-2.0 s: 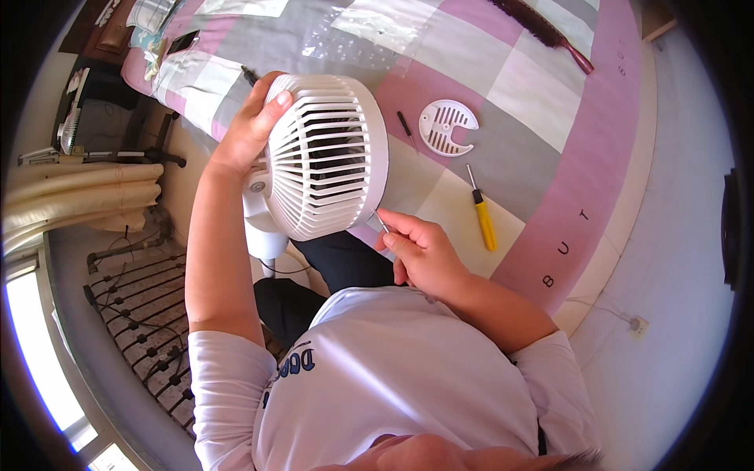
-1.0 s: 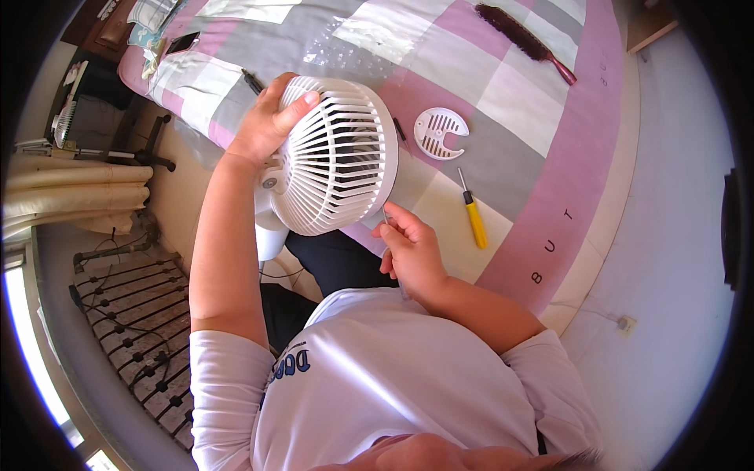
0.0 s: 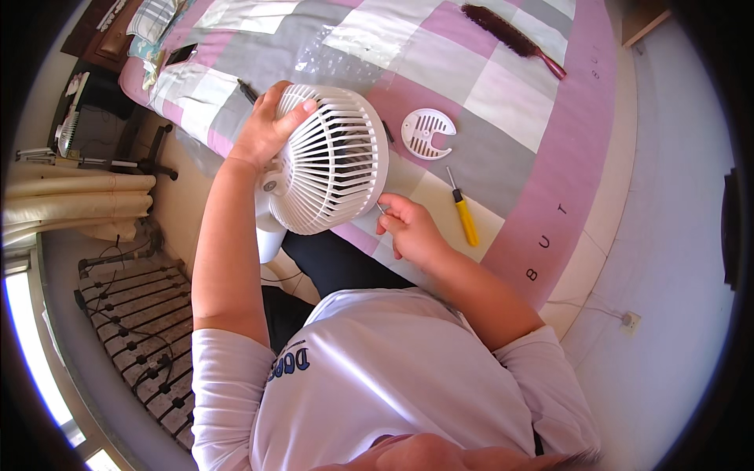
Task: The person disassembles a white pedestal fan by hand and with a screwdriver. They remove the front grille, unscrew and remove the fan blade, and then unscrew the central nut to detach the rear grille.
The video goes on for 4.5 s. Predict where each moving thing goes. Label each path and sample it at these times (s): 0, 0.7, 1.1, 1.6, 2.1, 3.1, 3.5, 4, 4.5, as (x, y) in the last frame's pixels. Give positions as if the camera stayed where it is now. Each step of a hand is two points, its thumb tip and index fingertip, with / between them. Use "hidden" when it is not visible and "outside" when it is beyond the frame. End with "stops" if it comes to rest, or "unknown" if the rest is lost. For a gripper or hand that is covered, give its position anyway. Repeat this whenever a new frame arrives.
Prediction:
white pedestal fan: (324, 161) (308, 163) (299, 157) (284, 164) (282, 163) (296, 162) stops
clear-handled screwdriver: (398, 232) (391, 214) (371, 224) (357, 238) (358, 247) (379, 247) stops
left hand: (315, 105)/(288, 83) (284, 107)/(278, 83) (338, 230)/(292, 142) (314, 226)/(283, 174) (317, 224)/(279, 166) (330, 222)/(307, 177) (333, 222)/(312, 178) (333, 221)/(310, 180) (335, 223)/(316, 181)
right hand: (383, 220)/(373, 199) (371, 213)/(365, 210) (349, 220)/(350, 219) (333, 229)/(333, 230) (337, 232)/(329, 238) (364, 247)/(361, 239) (366, 238)/(352, 226) stops

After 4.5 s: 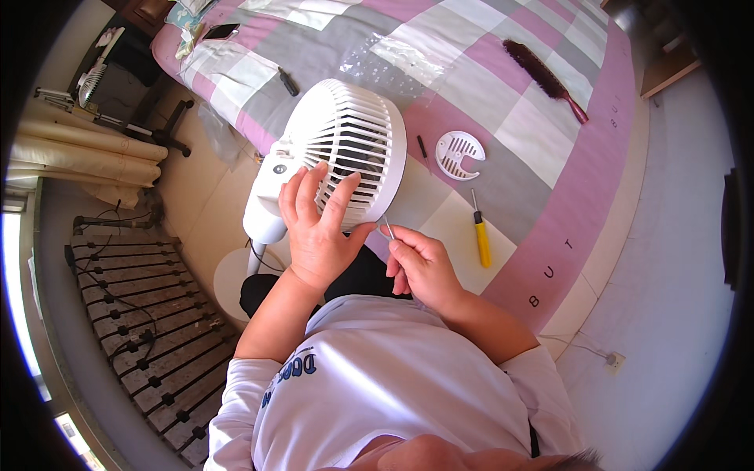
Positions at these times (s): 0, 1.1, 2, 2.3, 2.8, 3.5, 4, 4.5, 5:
white pedestal fan: (341, 157) hidden (341, 154) (342, 156) (344, 157) (346, 156) (353, 160) stops
clear-handled screwdriver: (401, 257) (400, 259) (403, 261) (405, 259) (405, 265) (397, 267) (401, 261) (408, 257) (417, 252)
right hand: (394, 243)/(379, 229) (391, 245)/(377, 231) (394, 242)/(390, 217) (397, 243)/(390, 217) (395, 242)/(393, 218) (392, 233)/(397, 213) (397, 232)/(407, 213) (399, 227)/(408, 207) (403, 226)/(408, 208)

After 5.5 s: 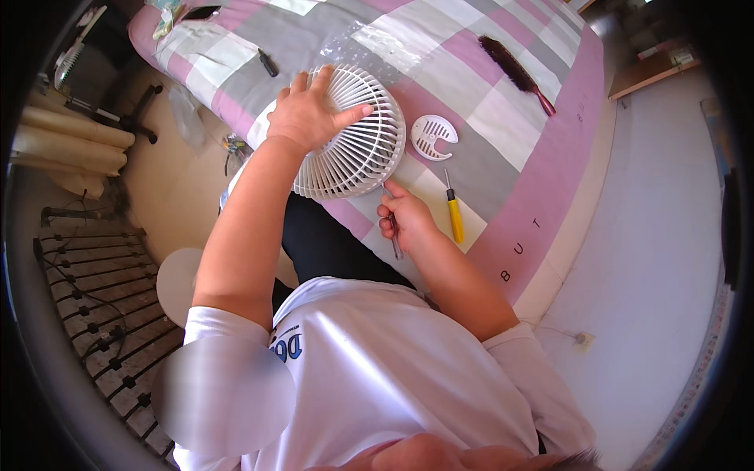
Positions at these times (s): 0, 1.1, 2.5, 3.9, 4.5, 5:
white pedestal fan: (339, 134) (329, 132) (316, 146) (309, 148) (302, 150) (301, 152)
clear-handled screwdriver: (391, 223) (358, 210) (368, 208) (365, 205) (358, 210) (364, 214)
left hand: (368, 113)/(323, 67) (362, 119)/(361, 66) (340, 115)/(308, 81) (335, 108)/(312, 83) (323, 107)/(310, 87) (324, 109)/(310, 88)
right hand: (382, 199)/(385, 184) (348, 195)/(344, 177) (360, 193)/(355, 179) (354, 196)/(347, 181) (348, 204)/(339, 188) (355, 204)/(349, 189)

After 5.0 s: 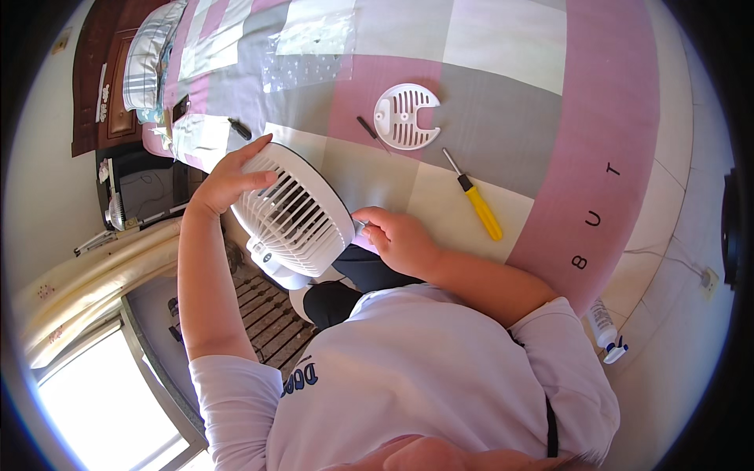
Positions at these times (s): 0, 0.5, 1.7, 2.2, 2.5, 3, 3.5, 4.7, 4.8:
white pedestal fan: (291, 213) (294, 215) (299, 213) (301, 213) (302, 212) (308, 214) (308, 214) (310, 220) (306, 222)
clear-handled screwdriver: (382, 235) (384, 232) (387, 212) (389, 201) (390, 206) (386, 177) (378, 160) stops
left hand: (273, 176)/(271, 141) (277, 179)/(273, 141) (287, 177)/(277, 142) (293, 178)/(280, 143) (295, 178)/(280, 143) (302, 181)/(281, 143) (306, 182)/(283, 142) (316, 197)/(284, 146) (312, 201)/(275, 150)
right hand: (367, 231)/(356, 218) (365, 226)/(357, 216) (369, 213)/(363, 205) (369, 201)/(363, 188) (371, 202)/(365, 186) (358, 178)/(352, 175) (351, 168)/(351, 171) (355, 173)/(360, 174) (353, 175)/(356, 174)

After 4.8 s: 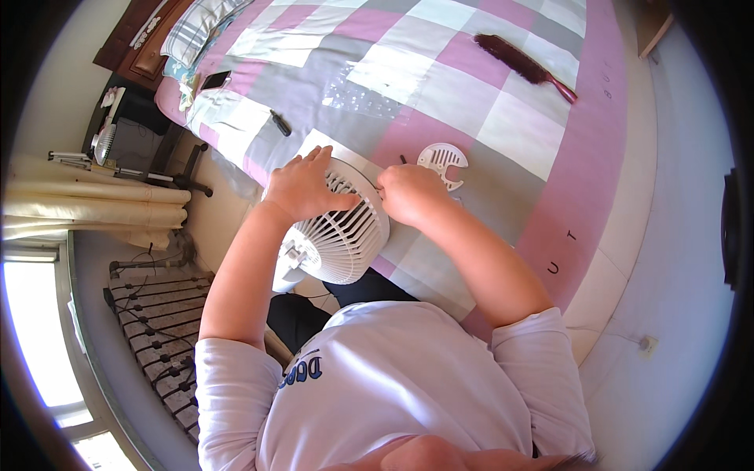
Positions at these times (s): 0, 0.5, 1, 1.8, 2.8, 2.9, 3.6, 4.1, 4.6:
clear-handled screwdriver: (415, 193) (419, 189) (424, 205) (425, 208) (412, 180) (413, 180) (406, 164) (403, 163) (391, 167)
left hand: (354, 203)/(326, 152) (351, 205)/(321, 157) (327, 206)/(311, 169) (330, 216)/(315, 177) (335, 222)/(314, 182) (337, 221)/(316, 182) (340, 211)/(326, 179) stops
right hand: (388, 196)/(387, 198) (395, 197)/(386, 197) (397, 208)/(391, 207) (399, 213)/(395, 213) (379, 197)/(381, 198) (380, 197)/(382, 199) (383, 185)/(380, 186) (375, 179)/(369, 178) (361, 194)/(367, 191)

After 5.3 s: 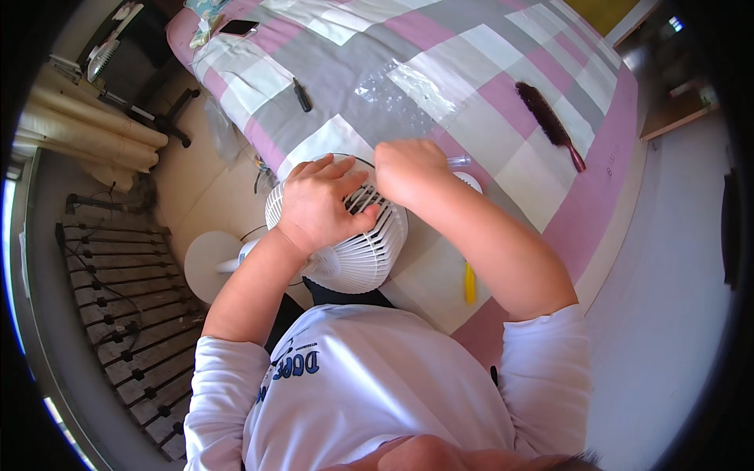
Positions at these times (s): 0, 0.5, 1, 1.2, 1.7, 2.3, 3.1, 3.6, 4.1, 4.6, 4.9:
white pedestal fan: (341, 224) (343, 227) (345, 226) (354, 224) (341, 220) (340, 222) (348, 210) (361, 212) (364, 216) (348, 224) (334, 233)
clear-handled screwdriver: (424, 164) (426, 167) (421, 171) (425, 175) (433, 160) (423, 165) (424, 146) (441, 142) (450, 146) (441, 160) (437, 193)
left hand: (366, 208)/(362, 175) (362, 211)/(359, 179) (361, 209)/(357, 178) (347, 212)/(346, 168) (317, 170)/(306, 154) (329, 155)/(327, 147) (340, 124)/(320, 139) (351, 127)/(343, 136) (352, 142)/(360, 150) (346, 149)/(343, 157) (327, 179)/(326, 171)
right hand: (390, 177)/(389, 176) (395, 176)/(388, 173) (389, 179)/(384, 174) (394, 176)/(381, 171) (400, 164)/(392, 167) (401, 169)/(399, 174) (404, 147)/(400, 150) (427, 149)/(417, 157) (435, 158)/(429, 164) (423, 163)/(420, 169) (421, 190)/(406, 181)

